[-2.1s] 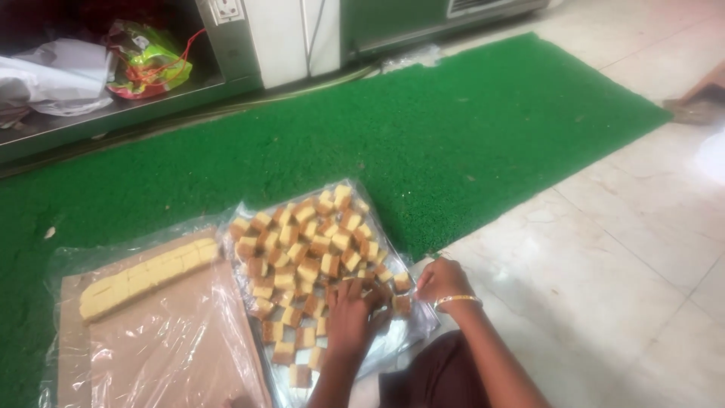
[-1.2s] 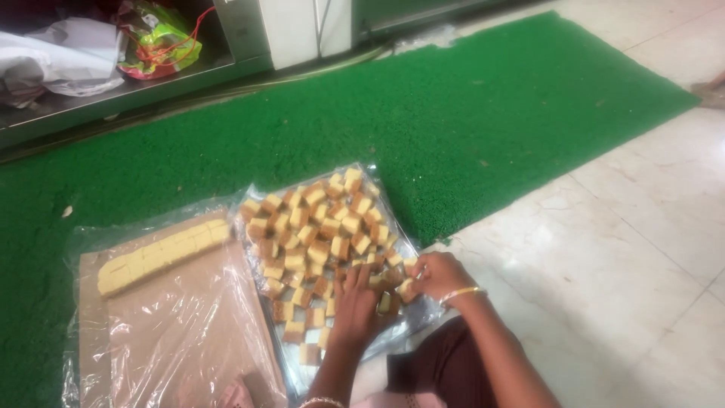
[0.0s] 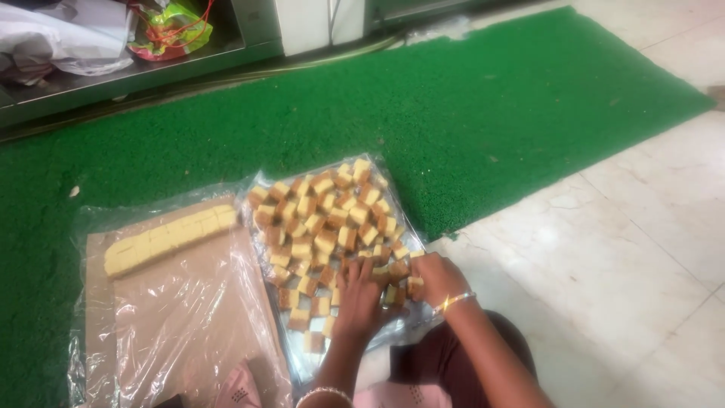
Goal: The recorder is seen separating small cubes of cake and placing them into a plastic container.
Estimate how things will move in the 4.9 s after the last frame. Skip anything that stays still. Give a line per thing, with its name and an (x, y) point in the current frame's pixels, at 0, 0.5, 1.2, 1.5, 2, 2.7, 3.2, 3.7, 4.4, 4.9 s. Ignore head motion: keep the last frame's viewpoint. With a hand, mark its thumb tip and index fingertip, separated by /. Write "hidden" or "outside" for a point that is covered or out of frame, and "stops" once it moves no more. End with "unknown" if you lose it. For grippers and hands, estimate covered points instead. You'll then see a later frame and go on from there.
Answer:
right hand: (416, 293)/(417, 276) (425, 278)/(432, 271) (424, 283)/(420, 273) (414, 296)/(412, 283) (414, 300)/(420, 278) (420, 300)/(419, 279) (420, 299)/(409, 280) (425, 303)/(422, 282) (424, 299)/(425, 280) (415, 289)/(421, 273)

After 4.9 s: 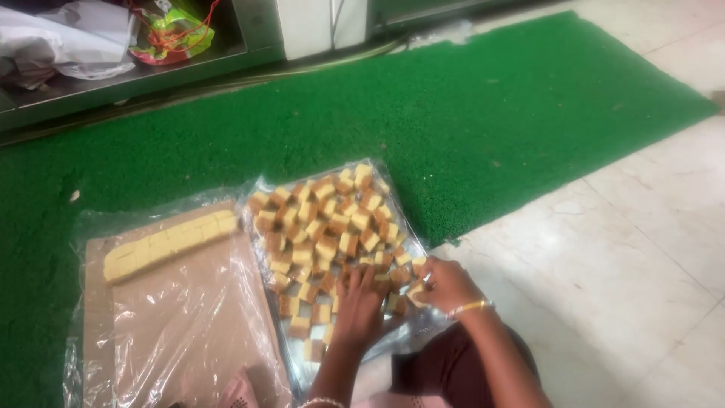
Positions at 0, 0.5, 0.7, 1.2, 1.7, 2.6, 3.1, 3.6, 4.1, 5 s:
small yellow cake cube with brown crust: (417, 295) (416, 293) (415, 291) (418, 291) (415, 290) (422, 290) (418, 289) (418, 293) (411, 266) (426, 265)
left hand: (402, 315)/(394, 291) (409, 304)/(407, 282) (409, 317)/(402, 292) (408, 318)/(397, 303) (408, 318)/(399, 299) (402, 318)/(397, 290) (404, 319)/(401, 285) (403, 319)/(398, 284) (342, 287)/(329, 266) (380, 284)/(373, 269)
right hand: (416, 296)/(421, 280) (422, 309)/(414, 278) (414, 310)/(412, 278) (421, 292)/(418, 282) (416, 297)/(422, 280) (423, 288)/(427, 283) (415, 299)/(415, 277) (421, 308)/(423, 283) (413, 257)/(417, 252) (429, 276)/(422, 255)

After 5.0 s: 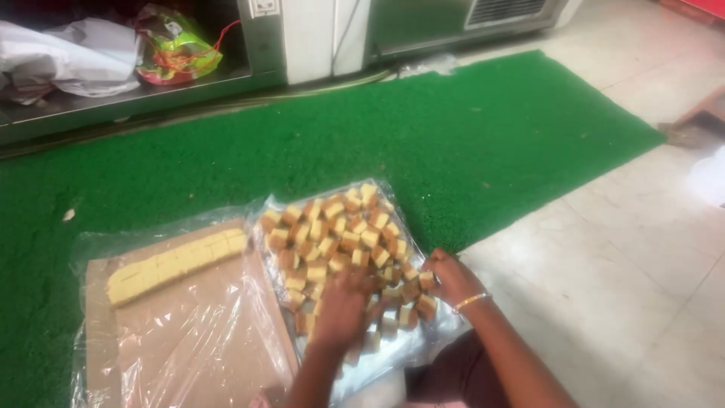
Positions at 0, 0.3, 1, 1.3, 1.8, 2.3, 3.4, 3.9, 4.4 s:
left hand: (388, 298)/(379, 284) (429, 331)/(414, 291) (158, 291)/(159, 280) (110, 326)/(95, 305) (108, 331)/(82, 305) (108, 326)/(89, 299) (108, 329)/(93, 302) (106, 333)/(94, 300) (106, 334)/(91, 306)
right hand: (430, 291)/(423, 270) (424, 289)/(418, 272) (289, 259)/(287, 254) (194, 302)/(185, 296) (138, 312)/(108, 289) (122, 308)/(88, 292) (133, 307)/(82, 285) (142, 294)/(106, 260) (138, 297)/(122, 286)

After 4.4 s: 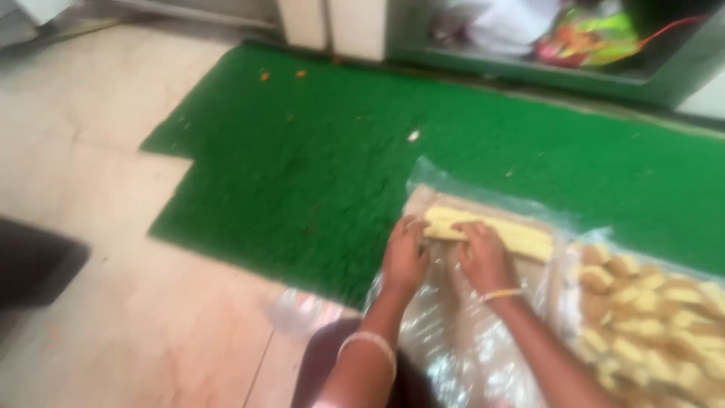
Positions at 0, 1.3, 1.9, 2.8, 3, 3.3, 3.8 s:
small clear plastic bag: (304, 311) (512, 322) (545, 326) (532, 323) (554, 341) (572, 344) (570, 345)
left hand: (417, 254)/(422, 226) (513, 303)/(495, 292) (534, 318)/(514, 317) (505, 313)/(485, 281) (577, 369)/(556, 336) (581, 361)/(551, 334) (565, 339)/(552, 334)
right hand: (460, 247)/(454, 229) (520, 306)/(516, 285) (602, 337)/(602, 323) (571, 326)/(580, 345) (559, 328)/(587, 346) (574, 341)/(589, 336) (568, 369)/(581, 351)

